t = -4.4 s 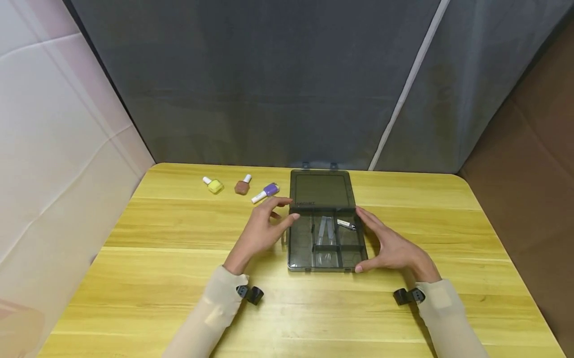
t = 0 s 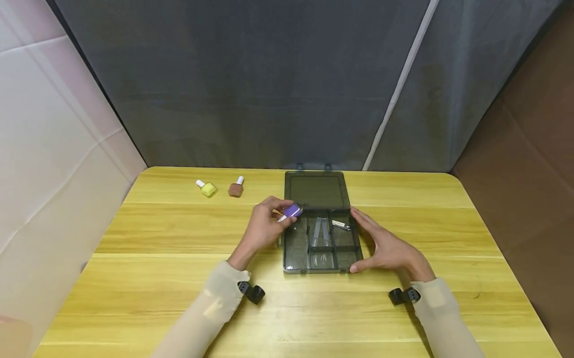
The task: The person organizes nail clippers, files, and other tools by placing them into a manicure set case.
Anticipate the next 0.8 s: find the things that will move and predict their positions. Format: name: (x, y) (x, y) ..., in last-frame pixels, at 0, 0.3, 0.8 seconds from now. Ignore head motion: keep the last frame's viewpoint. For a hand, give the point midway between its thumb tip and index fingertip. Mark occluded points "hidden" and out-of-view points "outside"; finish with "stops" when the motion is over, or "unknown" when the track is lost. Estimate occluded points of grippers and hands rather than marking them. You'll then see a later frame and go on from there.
purple nail polish bottle: (291, 212) (298, 233) (296, 234)

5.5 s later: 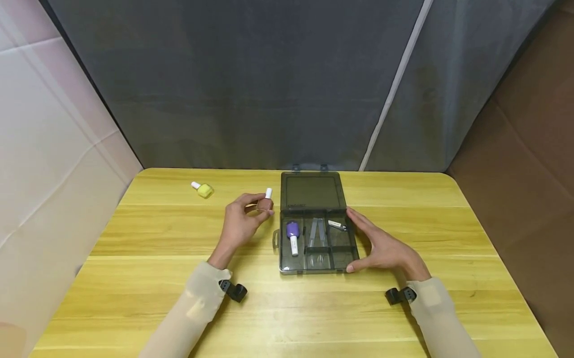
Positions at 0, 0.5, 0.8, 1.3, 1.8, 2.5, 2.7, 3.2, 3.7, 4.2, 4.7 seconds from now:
brown nail polish bottle: (265, 202) (273, 209) (278, 214) (284, 227) (291, 254) (292, 259) stops
left hand: (258, 204) (265, 212) (269, 218) (276, 231) (280, 242) (264, 215) (258, 208) (243, 197) (220, 188) (202, 183) unknown

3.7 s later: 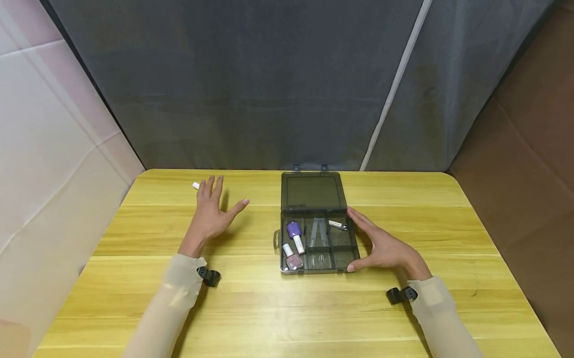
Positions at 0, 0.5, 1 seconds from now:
left hand: (221, 188) (203, 183) unknown

